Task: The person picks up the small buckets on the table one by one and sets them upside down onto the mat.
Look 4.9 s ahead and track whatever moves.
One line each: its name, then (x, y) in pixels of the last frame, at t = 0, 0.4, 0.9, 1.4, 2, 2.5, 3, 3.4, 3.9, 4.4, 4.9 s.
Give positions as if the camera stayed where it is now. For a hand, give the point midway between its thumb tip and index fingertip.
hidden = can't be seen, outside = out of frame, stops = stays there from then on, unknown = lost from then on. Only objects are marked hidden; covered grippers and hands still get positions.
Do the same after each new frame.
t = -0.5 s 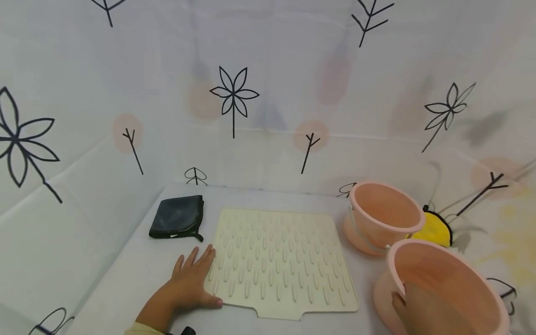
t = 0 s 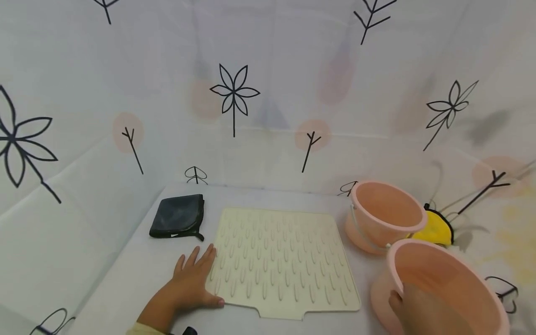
small pink plastic bucket: (429, 288) (420, 285) (387, 275) (364, 264) (335, 250) (310, 242) (295, 240) (291, 242) (287, 245) (288, 247) (285, 250)

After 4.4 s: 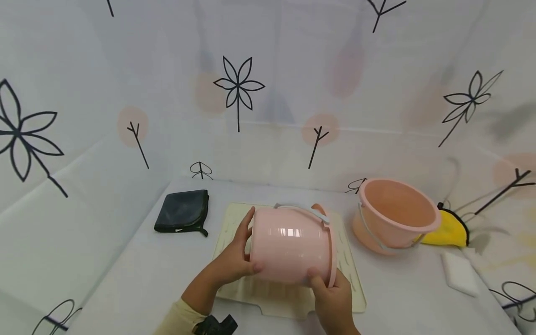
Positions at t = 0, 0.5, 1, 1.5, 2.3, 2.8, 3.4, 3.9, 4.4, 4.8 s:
small pink plastic bucket: (292, 246) (289, 248) (284, 246) (271, 241) (246, 230) (229, 221) (207, 212) (213, 214) (222, 199) (230, 210)
left hand: (268, 233) (264, 234) (262, 233) (247, 227) (223, 214) (208, 207) (188, 197) (197, 193) (213, 178) (231, 186)
right hand: (318, 268) (313, 270) (312, 271) (339, 265) (353, 289) stops

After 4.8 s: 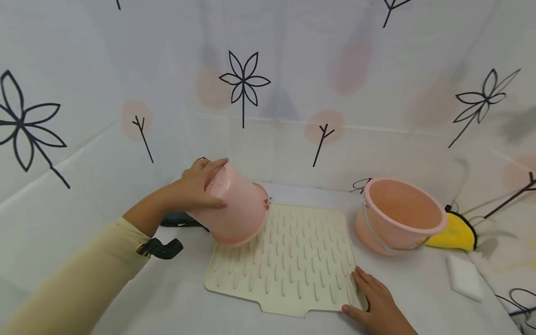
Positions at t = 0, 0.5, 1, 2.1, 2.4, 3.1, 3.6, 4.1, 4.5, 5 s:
small pink plastic bucket: (232, 206) (245, 220) (252, 227) stops
left hand: (234, 182) (254, 194) (275, 209) (284, 200) (285, 200) (239, 222) (232, 270) stops

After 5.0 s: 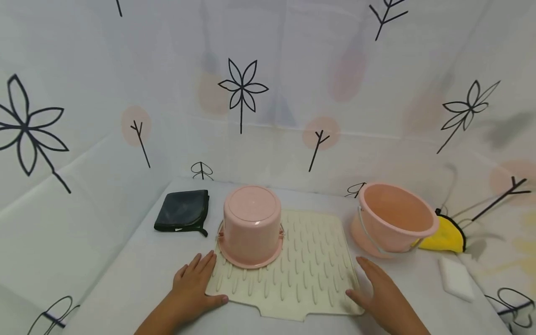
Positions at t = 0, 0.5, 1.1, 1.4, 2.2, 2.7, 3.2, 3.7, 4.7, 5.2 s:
small pink plastic bucket: (394, 221) (394, 221) (394, 221) (394, 220) (392, 218) (391, 216) (371, 222) (360, 228) (348, 235) (347, 235)
right hand: (358, 276) (376, 233) (367, 215) (366, 221) unknown

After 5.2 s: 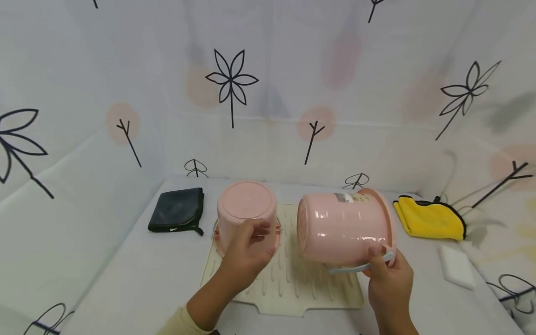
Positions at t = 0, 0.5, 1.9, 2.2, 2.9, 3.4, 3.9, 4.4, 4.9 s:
small pink plastic bucket: (345, 228) (345, 230) (339, 228) (342, 222) (327, 200) (317, 186) (313, 187) (316, 200) (318, 207)
left hand: (279, 235) (310, 226) (308, 225) (306, 219) (297, 192) (296, 169) (304, 164) (328, 175) (341, 185)
right hand: (379, 243) (380, 248) (402, 251) (390, 241) (354, 289) (348, 292) stops

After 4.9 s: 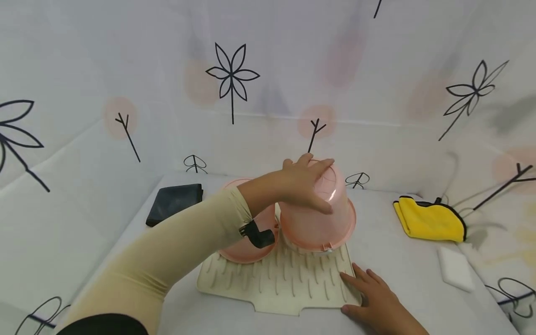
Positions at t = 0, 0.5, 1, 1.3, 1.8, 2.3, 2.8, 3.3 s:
small pink plastic bucket: (317, 207) (325, 213) (325, 201) (319, 206) (322, 217) (321, 223) stops
left hand: (342, 184) (352, 192) (358, 184) (351, 187) (353, 202) (353, 205) (358, 207) (358, 206)

